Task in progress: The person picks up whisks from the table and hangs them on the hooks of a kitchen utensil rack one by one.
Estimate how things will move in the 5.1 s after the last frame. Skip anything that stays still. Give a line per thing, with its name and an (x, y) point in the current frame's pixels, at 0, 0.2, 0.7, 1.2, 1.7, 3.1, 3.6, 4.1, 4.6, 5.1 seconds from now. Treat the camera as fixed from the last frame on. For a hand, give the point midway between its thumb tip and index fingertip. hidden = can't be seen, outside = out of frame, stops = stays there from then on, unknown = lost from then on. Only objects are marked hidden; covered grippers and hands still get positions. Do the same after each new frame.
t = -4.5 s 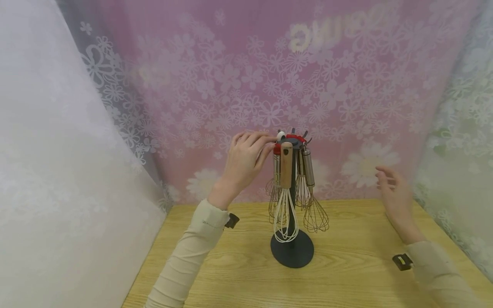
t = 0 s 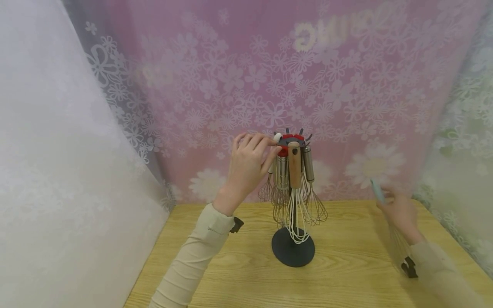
wire whisk with light blue handle: (387, 214) (387, 212) (381, 206) (372, 199) (367, 196) (347, 191) (339, 186) (329, 183) stops
right hand: (382, 192) (382, 190) (379, 183) (377, 179) (371, 178) (352, 172) (342, 166) (328, 162) (324, 159) (323, 159)

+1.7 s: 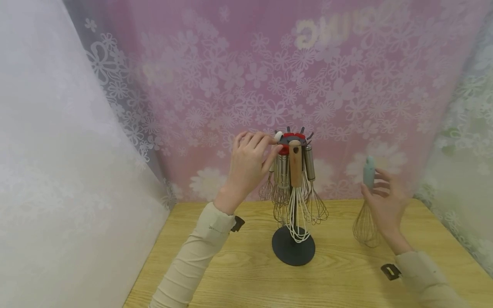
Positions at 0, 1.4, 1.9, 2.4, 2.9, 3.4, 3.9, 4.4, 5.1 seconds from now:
wire whisk with light blue handle: (368, 195) (349, 190) (341, 185) (330, 182) (328, 178) (328, 179) (326, 182) (312, 183) (311, 186)
right hand: (373, 177) (353, 171) (343, 165) (330, 161) (325, 158) (324, 158) (320, 162) stops

